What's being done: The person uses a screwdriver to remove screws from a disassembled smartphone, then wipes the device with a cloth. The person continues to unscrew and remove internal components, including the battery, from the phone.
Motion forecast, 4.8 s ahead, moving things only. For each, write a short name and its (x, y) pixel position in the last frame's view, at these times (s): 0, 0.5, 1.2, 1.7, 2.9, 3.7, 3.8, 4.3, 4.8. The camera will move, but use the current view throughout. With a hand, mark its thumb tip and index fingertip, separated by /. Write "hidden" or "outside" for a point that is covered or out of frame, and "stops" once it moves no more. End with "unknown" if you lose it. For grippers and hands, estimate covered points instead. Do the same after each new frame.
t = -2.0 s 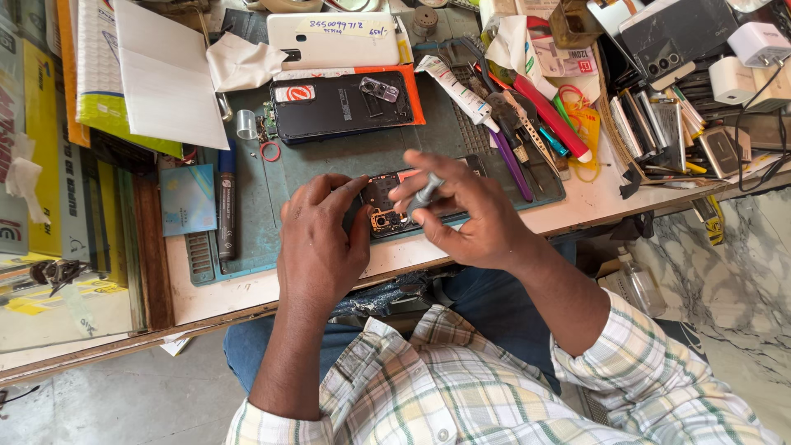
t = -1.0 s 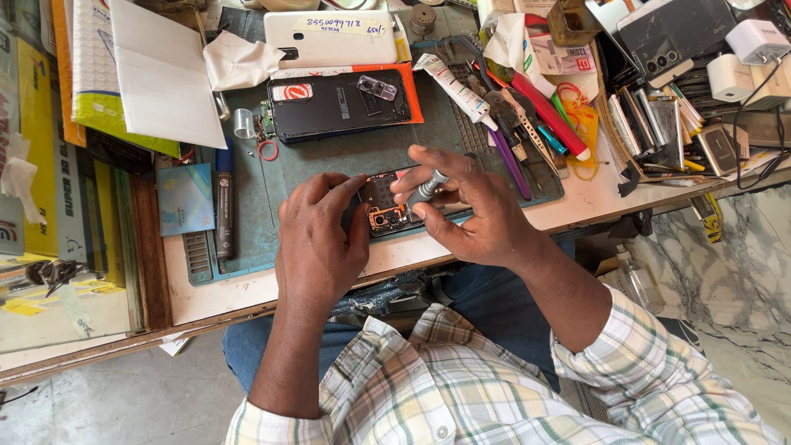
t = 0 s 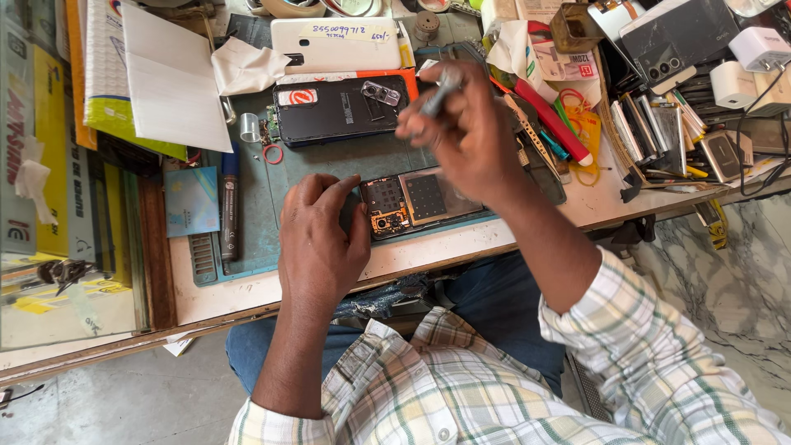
silver precision screwdriver: (436, 100) (415, 141) (409, 146) (415, 141) (418, 141) (418, 141) (416, 144) (418, 142) (436, 102)
right hand: (415, 115)/(425, 71) (396, 160)/(403, 105) (410, 156)/(380, 114) (407, 151)/(392, 109) (411, 163)/(401, 108) (408, 159)/(399, 103) (414, 159)/(400, 104) (411, 160)/(411, 92) (417, 125)/(444, 49)

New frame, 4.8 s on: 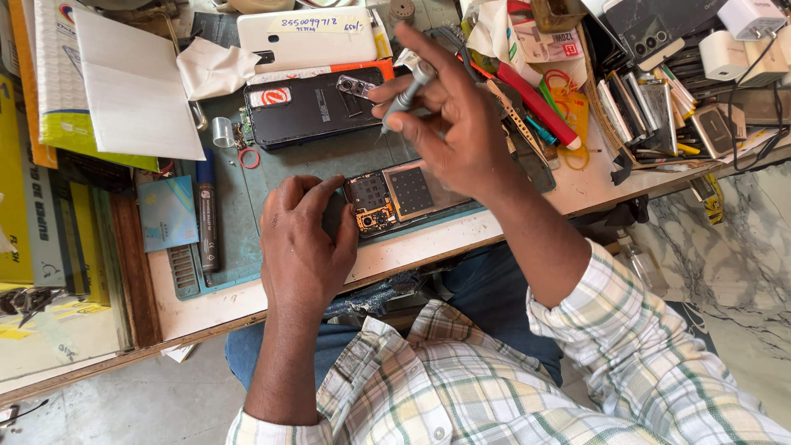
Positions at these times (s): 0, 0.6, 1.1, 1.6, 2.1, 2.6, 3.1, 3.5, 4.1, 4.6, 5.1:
silver precision screwdriver: (407, 98) (398, 117) (392, 39) (424, 43) (481, 48) (375, 118) (357, 140) (363, 140) (374, 136) stops
right hand: (389, 122)/(409, 41) (382, 144)/(390, 61) (379, 44)/(389, 17) (415, 47)/(419, 38) (470, 56)/(462, 57) (364, 148)/(366, 90) (346, 164)/(331, 94) (350, 157)/(339, 100) (359, 157)/(355, 102) (368, 162)/(345, 120) (371, 148)/(342, 107)

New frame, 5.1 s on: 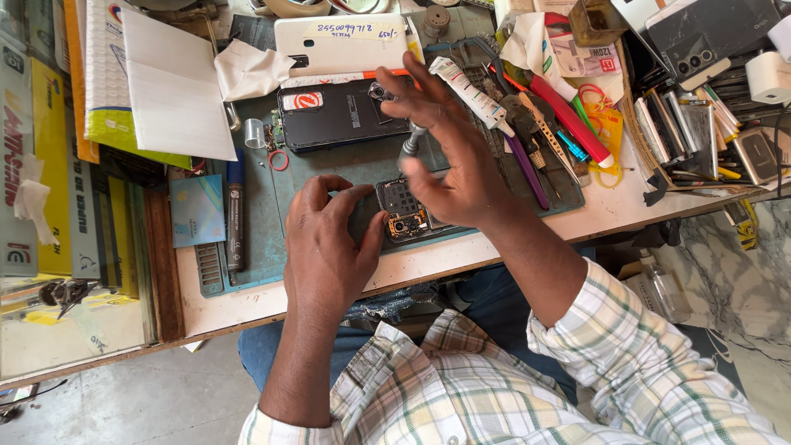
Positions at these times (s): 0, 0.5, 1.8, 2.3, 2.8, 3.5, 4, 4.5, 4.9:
silver precision screwdriver: (410, 145) (414, 144) (429, 118) (440, 68) (443, 70) (450, 67) (440, 78) (395, 146) (393, 155)
right hand: (406, 155)/(384, 113) (403, 159)/(387, 109) (416, 139)/(438, 53) (418, 70)/(439, 44) (439, 59)/(449, 48) (430, 69)/(450, 51) (435, 80)/(444, 40) (377, 170)/(376, 111) (373, 183)/(377, 127)

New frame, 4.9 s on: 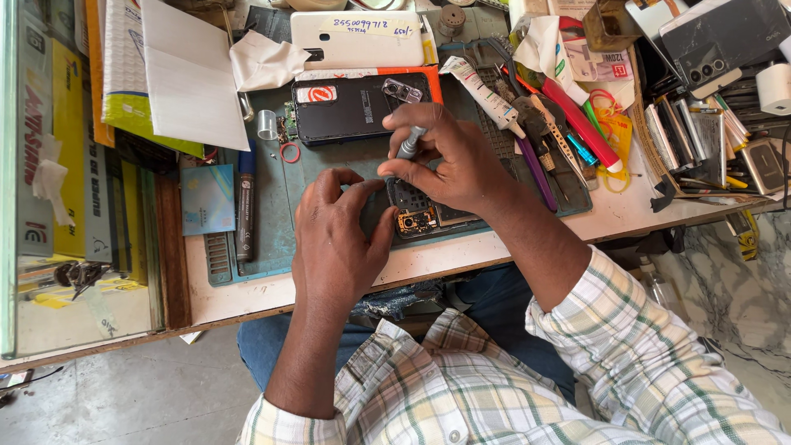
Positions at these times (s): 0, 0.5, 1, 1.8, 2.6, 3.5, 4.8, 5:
silver precision screwdriver: (407, 148) (408, 146) (409, 144) (408, 148) (411, 140) (412, 137) (439, 120) (431, 162)
right hand: (384, 175)/(392, 119) (406, 161)/(385, 124) (413, 146)/(385, 113) (431, 151)/(382, 111) (402, 148)/(384, 98) (406, 157)/(400, 89) (424, 149)/(448, 70) (413, 182)/(427, 118)

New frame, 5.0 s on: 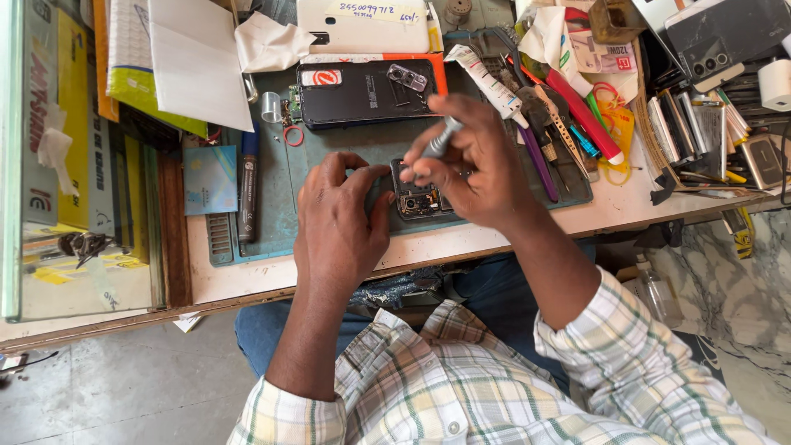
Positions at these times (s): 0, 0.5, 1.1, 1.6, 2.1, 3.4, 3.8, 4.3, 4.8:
silver precision screwdriver: (436, 146) (427, 181) (425, 188) (421, 196) (425, 183) (421, 180) (423, 183) (433, 172) (494, 70)
right hand: (418, 167)/(434, 101) (410, 201)/(421, 146) (406, 207)/(417, 155) (411, 216)/(405, 174) (431, 191)/(410, 146) (422, 181)/(401, 151) (431, 190)/(409, 154) (431, 192)/(432, 125) (483, 85)/(517, 12)

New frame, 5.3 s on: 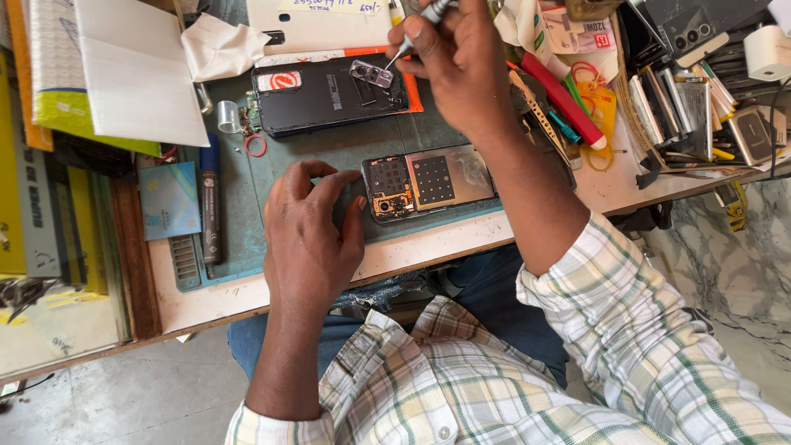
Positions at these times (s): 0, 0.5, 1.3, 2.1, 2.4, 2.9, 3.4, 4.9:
silver precision screwdriver: (423, 23) (414, 31) (466, 25) (465, 160) (474, 161) (479, 164) (479, 164) (550, 178)
left hand: (355, 202)/(351, 179) (360, 204)/(353, 178) (365, 201)/(350, 171) (397, 240)/(359, 160) (394, 239)/(361, 159) (392, 236)/(364, 168) (391, 238)/(362, 168) (369, 231)/(361, 170)
right hand: (412, 24)/(420, 5) (410, 28)/(409, 3) (465, 16)/(469, 8) (446, 196)/(450, 132) (446, 202)/(462, 141) (448, 205)/(466, 145) (446, 203)/(465, 144) (508, 194)/(520, 143)

